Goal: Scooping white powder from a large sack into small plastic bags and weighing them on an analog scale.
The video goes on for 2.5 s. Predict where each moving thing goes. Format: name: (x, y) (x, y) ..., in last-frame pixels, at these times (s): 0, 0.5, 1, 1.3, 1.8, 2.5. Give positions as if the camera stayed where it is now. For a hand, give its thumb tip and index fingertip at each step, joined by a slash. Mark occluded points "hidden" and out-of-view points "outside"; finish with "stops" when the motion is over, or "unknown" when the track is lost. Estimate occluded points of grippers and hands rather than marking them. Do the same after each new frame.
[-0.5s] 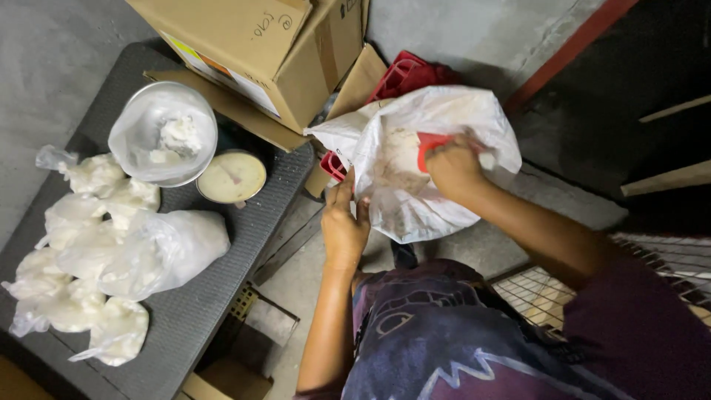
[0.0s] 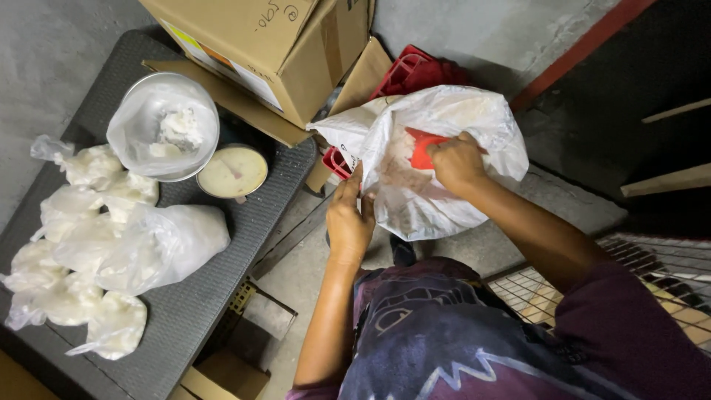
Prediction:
red plastic scoop: (427, 149) (416, 164) (424, 174) (438, 177) (309, 164) (130, 136)
left hand: (369, 194)/(358, 161) (369, 195)/(359, 163) (351, 190)/(337, 165) (324, 196)/(310, 171) (205, 200)/(183, 178) (144, 167)/(121, 156)
right hand: (438, 157)/(436, 155) (430, 171)/(425, 163) (444, 185)/(454, 175) (472, 191)/(478, 182) (344, 169)/(349, 160) (146, 139)/(140, 129)

